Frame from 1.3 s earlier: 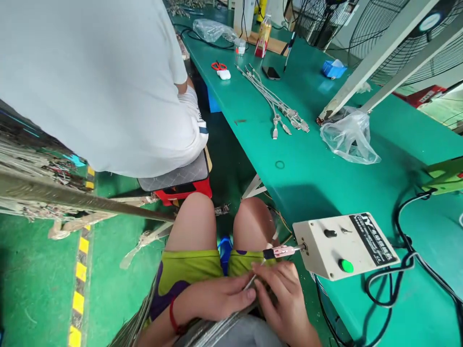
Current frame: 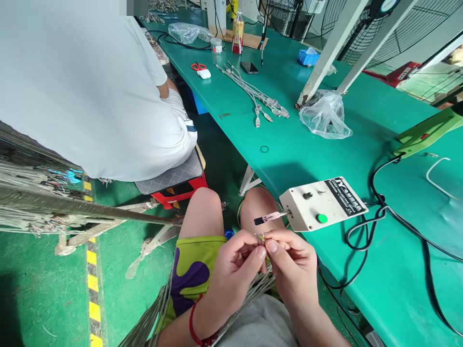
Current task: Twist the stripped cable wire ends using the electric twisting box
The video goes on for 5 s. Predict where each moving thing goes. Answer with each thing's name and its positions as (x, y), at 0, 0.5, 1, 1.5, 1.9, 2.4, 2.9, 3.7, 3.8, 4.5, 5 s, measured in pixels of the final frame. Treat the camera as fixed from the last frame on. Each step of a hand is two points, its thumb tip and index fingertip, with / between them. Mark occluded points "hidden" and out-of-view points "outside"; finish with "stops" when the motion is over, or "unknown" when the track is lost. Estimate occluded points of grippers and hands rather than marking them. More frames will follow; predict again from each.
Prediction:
gray cable with stripped wire ends: (261, 243) (246, 241) (243, 245) (240, 250) (245, 247) (243, 241) (246, 245) stops
left hand: (268, 245)/(260, 261) (247, 243)/(244, 258) (242, 247)/(239, 260) (236, 251)/(239, 262) (246, 246)/(242, 258) (238, 245)/(241, 253) (247, 248)/(250, 253) (248, 250)/(248, 262) (248, 250)/(249, 261) (246, 250)/(249, 256) (249, 247)/(250, 257)
right hand: (267, 242)/(264, 237) (252, 237)/(248, 239) (251, 243)/(247, 251) (270, 237)/(267, 246) (246, 250)/(249, 245) (246, 240)/(247, 239) (258, 234)/(251, 240) (254, 248)/(254, 244) (254, 249)/(256, 245) (274, 235)/(262, 230) (254, 242)/(249, 246)

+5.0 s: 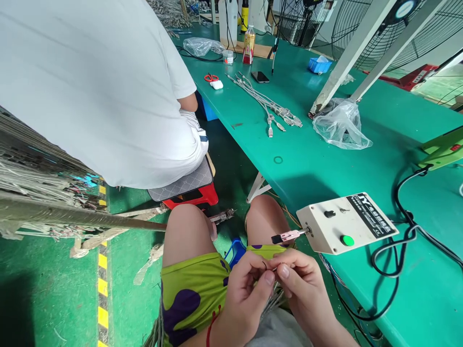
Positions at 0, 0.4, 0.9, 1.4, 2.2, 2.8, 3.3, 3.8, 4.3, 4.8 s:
gray cable with stripped wire ends: (269, 270) (274, 272) (280, 276) (277, 272) (272, 270) (270, 270) (258, 262) (271, 277) (267, 272) (270, 277)
left hand: (270, 270)/(270, 280) (276, 273)/(274, 281) (278, 277)/(280, 282) (275, 275)/(278, 279) (271, 270)/(275, 277) (268, 270)/(271, 273) (251, 264)/(256, 265) (269, 278)/(275, 276) (261, 276)/(266, 274) (267, 279)/(272, 278)
right hand: (277, 266)/(270, 269) (287, 257)/(277, 271) (301, 257)/(289, 284) (293, 263)/(283, 282) (286, 260)/(275, 281) (287, 267)/(274, 287) (318, 272)/(301, 289) (280, 276)/(276, 272) (280, 274)/(270, 255) (283, 271)/(275, 291)

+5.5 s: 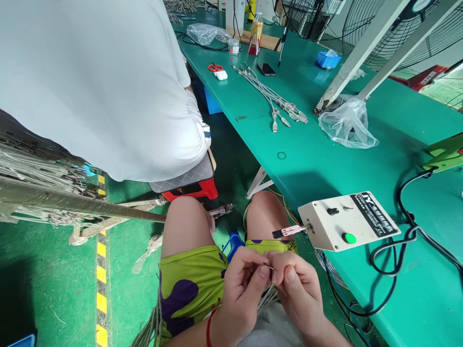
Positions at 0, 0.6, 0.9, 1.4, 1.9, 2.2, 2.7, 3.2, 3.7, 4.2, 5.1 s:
gray cable with stripped wire ends: (268, 267) (271, 274) (275, 276) (275, 277) (269, 270) (272, 270) (270, 269) (273, 270) (267, 265) (266, 262) (265, 257)
left hand: (263, 267)/(267, 267) (267, 277)/(271, 275) (271, 278)/(275, 276) (271, 281)/(276, 278) (265, 273)/(270, 272) (269, 273)/(273, 272) (266, 272)/(270, 272) (268, 273)/(272, 272) (263, 267)/(268, 269) (267, 259)/(266, 267) (266, 256)/(265, 260)
right hand: (286, 270)/(273, 287) (290, 281)/(277, 290) (322, 277)/(281, 295) (290, 275)/(274, 289) (282, 274)/(273, 276) (288, 257)/(277, 282) (280, 268)/(272, 272) (291, 254)/(281, 281) (285, 276)/(273, 268) (271, 262)/(269, 259) (276, 255)/(273, 254)

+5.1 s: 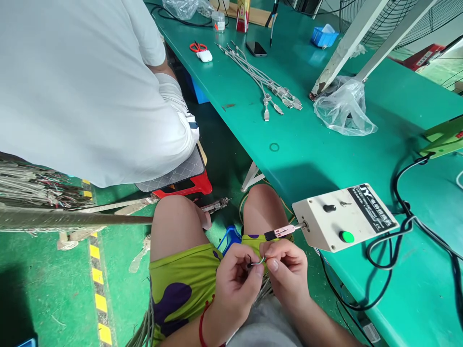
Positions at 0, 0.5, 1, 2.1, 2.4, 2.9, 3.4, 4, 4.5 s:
gray cable with stripped wire ends: (257, 263) (255, 260) (257, 259) (244, 246) (248, 242) (254, 238) stops
left hand: (258, 262)/(257, 265) (256, 258)/(256, 262) (259, 258)/(257, 262) (246, 245)/(244, 251) (250, 241)/(247, 249) (257, 236)/(252, 245) (256, 235)/(252, 244) (258, 236)/(259, 239) (256, 236)/(257, 242)

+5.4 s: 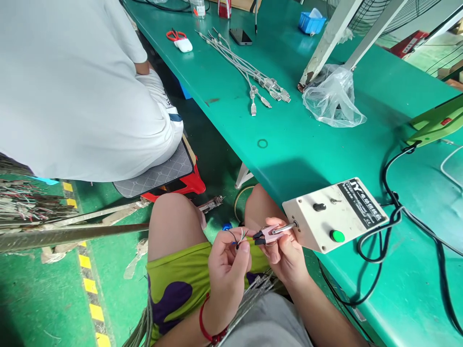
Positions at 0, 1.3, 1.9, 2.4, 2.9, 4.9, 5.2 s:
gray cable with stripped wire ends: (241, 241) (235, 242) (238, 250) (239, 245) (239, 243) (231, 242) (245, 276)
left hand: (244, 240)/(244, 247) (234, 242)/(235, 249) (238, 255)/(238, 255) (238, 248)/(238, 249) (239, 244)/(239, 247) (234, 243)/(232, 253) (245, 278)/(244, 275)
right hand: (283, 231)/(265, 222) (356, 264)/(345, 249) (267, 258)/(259, 256) (283, 230)/(262, 217) (281, 226)/(265, 223) (365, 290)/(341, 273) (273, 306)/(262, 303)

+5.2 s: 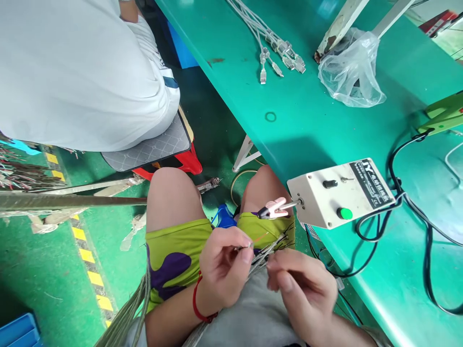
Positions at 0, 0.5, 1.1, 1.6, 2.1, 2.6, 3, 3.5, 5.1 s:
gray cable with stripped wire ends: (247, 248) (266, 265) (274, 271) (248, 246) (234, 227) (236, 221) (237, 217) (245, 217) (244, 217)
left hand: (247, 250)/(246, 246) (266, 269)/(272, 264) (272, 265)/(275, 272) (253, 245)/(255, 245) (237, 225)/(239, 228) (241, 221)/(243, 222) (241, 215)/(242, 221) (251, 217)/(249, 221) (250, 214)/(245, 224)
right hand: (275, 276)/(265, 272) (274, 248)/(269, 251) (270, 246)/(264, 250) (294, 206)/(270, 222) (290, 209)/(267, 196) (285, 206)/(266, 200) stops

